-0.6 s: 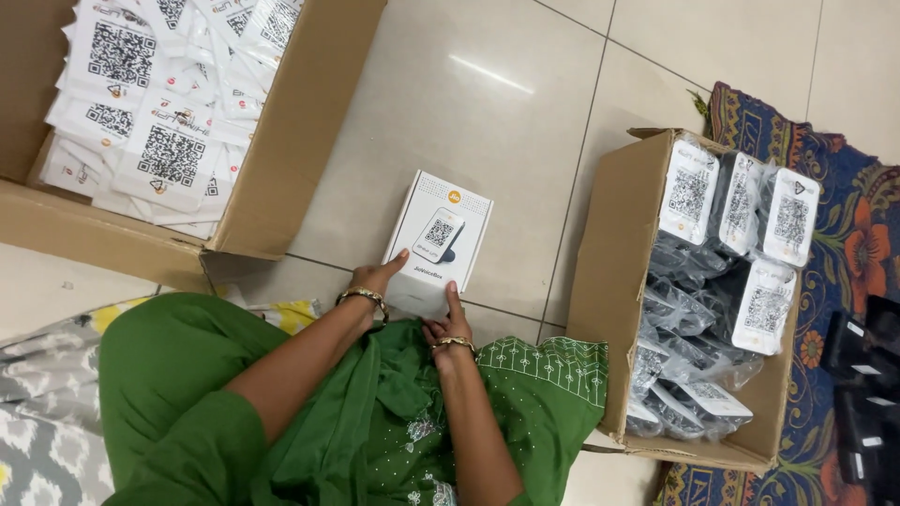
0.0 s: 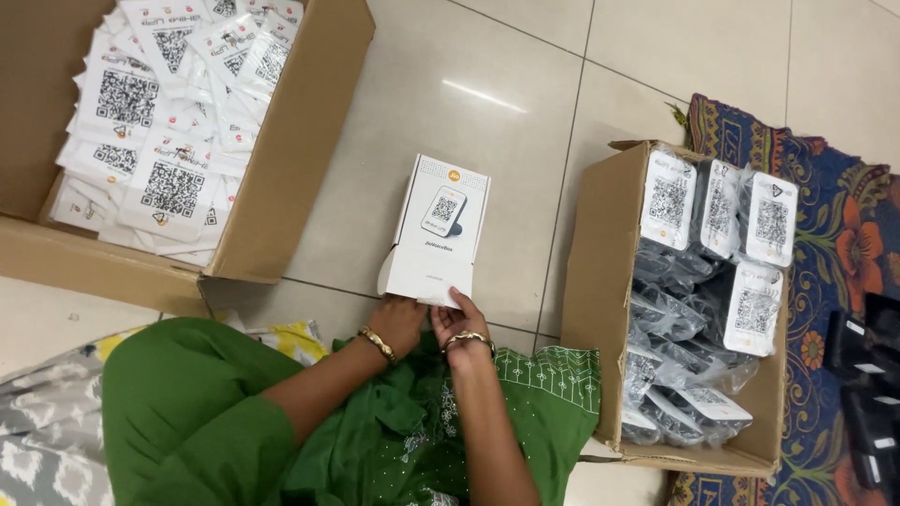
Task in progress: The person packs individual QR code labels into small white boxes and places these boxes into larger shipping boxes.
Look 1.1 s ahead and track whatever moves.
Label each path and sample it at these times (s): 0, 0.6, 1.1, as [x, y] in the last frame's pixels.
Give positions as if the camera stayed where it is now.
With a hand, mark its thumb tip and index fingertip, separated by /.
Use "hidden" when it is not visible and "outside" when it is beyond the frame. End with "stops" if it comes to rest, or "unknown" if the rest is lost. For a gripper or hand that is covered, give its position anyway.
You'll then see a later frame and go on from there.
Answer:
small white product box: [437, 232] [447, 207] [440, 204]
left hand: [415, 321]/[422, 304] [425, 259]/[430, 244] [425, 266]/[428, 255]
right hand: [454, 289]/[452, 293] [499, 218]/[496, 223] [456, 173]/[462, 149]

